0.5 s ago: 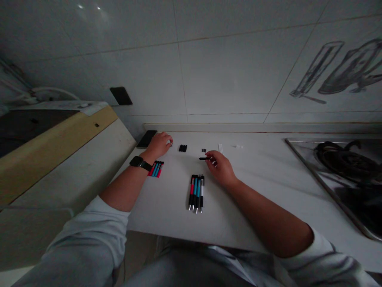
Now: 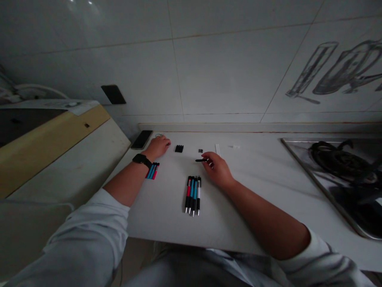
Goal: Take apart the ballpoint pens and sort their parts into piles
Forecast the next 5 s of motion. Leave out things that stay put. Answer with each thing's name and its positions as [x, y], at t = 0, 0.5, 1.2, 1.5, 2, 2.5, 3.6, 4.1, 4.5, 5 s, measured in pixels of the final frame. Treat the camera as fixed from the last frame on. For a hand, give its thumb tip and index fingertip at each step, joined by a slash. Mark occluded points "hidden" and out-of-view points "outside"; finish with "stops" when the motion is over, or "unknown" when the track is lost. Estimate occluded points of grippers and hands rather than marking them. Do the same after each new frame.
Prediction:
black pen grip section: [201, 160] [200, 162] [201, 160] [199, 164] [184, 148] stops
white pen barrel with black clicker: [199, 189] [199, 189] [199, 189] [199, 189] [199, 189] [199, 189] [204, 191] [209, 168] [203, 166] [203, 159]
black pen grip section: [198, 204] [198, 204] [198, 204] [198, 204] [198, 204] [198, 204] [201, 198] [197, 178] [194, 163] [192, 158]
silver pen tip cone: [198, 213] [198, 213] [198, 213] [198, 213] [198, 213] [198, 213] [197, 206] [192, 188] [189, 175] [185, 159]
left hand: [168, 146]/[170, 145] [164, 146]/[165, 145] [181, 155]/[186, 146] [195, 171]/[204, 161] [182, 153]/[186, 145] [182, 153]/[186, 147] [190, 160]/[195, 154] [194, 164]/[199, 158] [197, 165]/[198, 163] [193, 160]/[195, 158]
right hand: [205, 163]/[202, 157] [204, 164]/[201, 158] [204, 161]/[201, 156] [201, 163]/[202, 152] [203, 161]/[203, 153] [203, 162]/[202, 154] [203, 185]/[206, 187] [212, 174]/[208, 168] [207, 169]/[202, 162] [211, 161]/[208, 160]

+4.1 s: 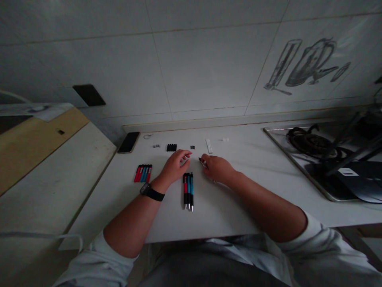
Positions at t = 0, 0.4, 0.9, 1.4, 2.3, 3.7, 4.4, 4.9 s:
white pen barrel with black clicker: [203, 163] [196, 162] [196, 155] [196, 155] [195, 155] stops
black pen grip section: [192, 174] [188, 160] [185, 155] [186, 156] [185, 155] [202, 153] stops
silver pen tip cone: [189, 184] [184, 172] [178, 157] hidden hidden hidden hidden hidden
right hand: [206, 169]/[202, 164] [201, 164]/[196, 158] [204, 156]/[200, 156] [204, 156]/[200, 155] [203, 156]/[199, 155] [202, 156]/[201, 152] [202, 157]/[202, 157] [202, 158]/[201, 158]

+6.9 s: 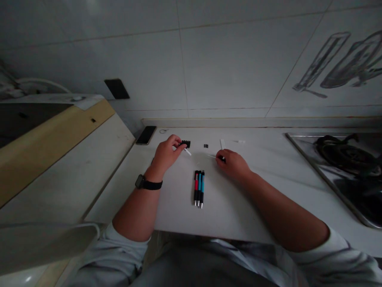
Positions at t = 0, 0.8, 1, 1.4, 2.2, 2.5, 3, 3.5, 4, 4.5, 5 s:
white pen barrel with black clicker: [186, 150] [166, 168] stops
black pen grip section: [221, 158] [220, 159] [220, 159] [220, 158] [210, 159] [206, 158] [202, 159] stops
thin white ink refill: [213, 156] [210, 157] [210, 157] [210, 156] [218, 149] [218, 151] [218, 152] [218, 152] [218, 152] [233, 147] [227, 145]
left hand: [185, 146]/[181, 143] [176, 159]/[169, 159] [174, 158]/[169, 157] [171, 160]/[168, 159] [208, 164]/[207, 157] [203, 163]/[205, 158] [199, 161]/[201, 160] stops
right hand: [219, 159]/[217, 160] [218, 160]/[216, 161] [217, 160]/[216, 161] [217, 160]/[216, 161] [212, 154]/[215, 156] [214, 152]/[217, 154] [216, 155]/[216, 155] [216, 157]/[216, 157] [216, 156]/[216, 157] [235, 142]/[234, 137] [232, 147]/[229, 145]

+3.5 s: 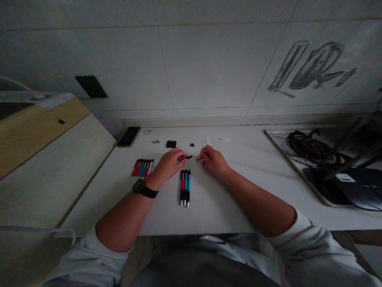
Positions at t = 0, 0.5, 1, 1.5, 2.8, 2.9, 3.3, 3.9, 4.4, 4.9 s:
black pen grip section: [188, 157] [189, 157] [189, 158] [189, 157] [185, 153] [186, 153] [184, 152] stops
thin white ink refill: [203, 151] [203, 150] [217, 145] [212, 143] stops
small metal spring: [198, 159] [197, 161] [197, 161] [197, 161] [197, 162] [197, 162] [198, 147] [196, 146] stops
left hand: [185, 160]/[187, 158] [185, 159]/[188, 158] [185, 159]/[188, 158] [185, 159]/[188, 158] [182, 155]/[184, 154] stops
right hand: [202, 155]/[202, 156] [202, 155]/[202, 155] [219, 140]/[218, 136] [217, 145]/[215, 143] [200, 160]/[196, 161] [199, 162]/[196, 163] [201, 147]/[198, 149] [199, 145]/[195, 144] stops

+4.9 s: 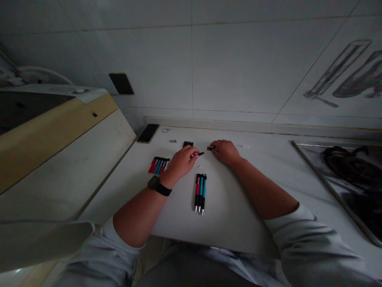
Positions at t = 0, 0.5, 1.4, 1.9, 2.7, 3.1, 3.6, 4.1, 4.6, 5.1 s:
black pen grip section: [200, 154] [194, 148] [197, 150] [198, 152] [199, 152] [198, 153] [204, 157] stops
small white plastic click piece: [200, 167] [200, 167] [257, 128] [253, 145] [250, 146] stops
left hand: [196, 156]/[199, 154] [190, 151]/[193, 147] [192, 153]/[195, 148] [193, 154]/[196, 149] [194, 155]/[196, 149] [194, 155]/[196, 149] [199, 159]/[203, 153] [205, 162]/[206, 153] [203, 157]/[202, 160] [201, 156]/[200, 161]
right hand: [214, 150]/[211, 147] [206, 158]/[203, 157] [257, 128]/[254, 128] [254, 147]/[252, 146] [251, 148]/[250, 146] [251, 148]/[249, 147] [241, 136]/[238, 134] [212, 159]/[212, 162] [213, 155]/[213, 165] [211, 160]/[210, 166]

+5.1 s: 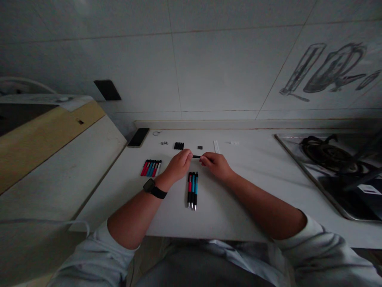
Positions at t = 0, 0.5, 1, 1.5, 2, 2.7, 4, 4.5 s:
black pen grip section: [196, 156] [197, 157] [197, 156] [198, 157] [198, 156] [200, 155] stops
silver pen tip cone: hidden hidden hidden hidden hidden [194, 156] [179, 145] [162, 143]
left hand: [192, 155]/[191, 160] [193, 155]/[192, 161] [192, 154]/[191, 161] [194, 155]/[192, 162] [195, 154]/[192, 162] [193, 158]/[195, 156] [179, 146]/[179, 146] [159, 146]/[160, 148]
right hand: [201, 158]/[201, 164] [201, 157]/[201, 163] [201, 155]/[202, 163] [201, 155]/[203, 165] [202, 155]/[200, 159] [204, 152]/[204, 162] [206, 156]/[205, 152] [204, 157]/[203, 155]

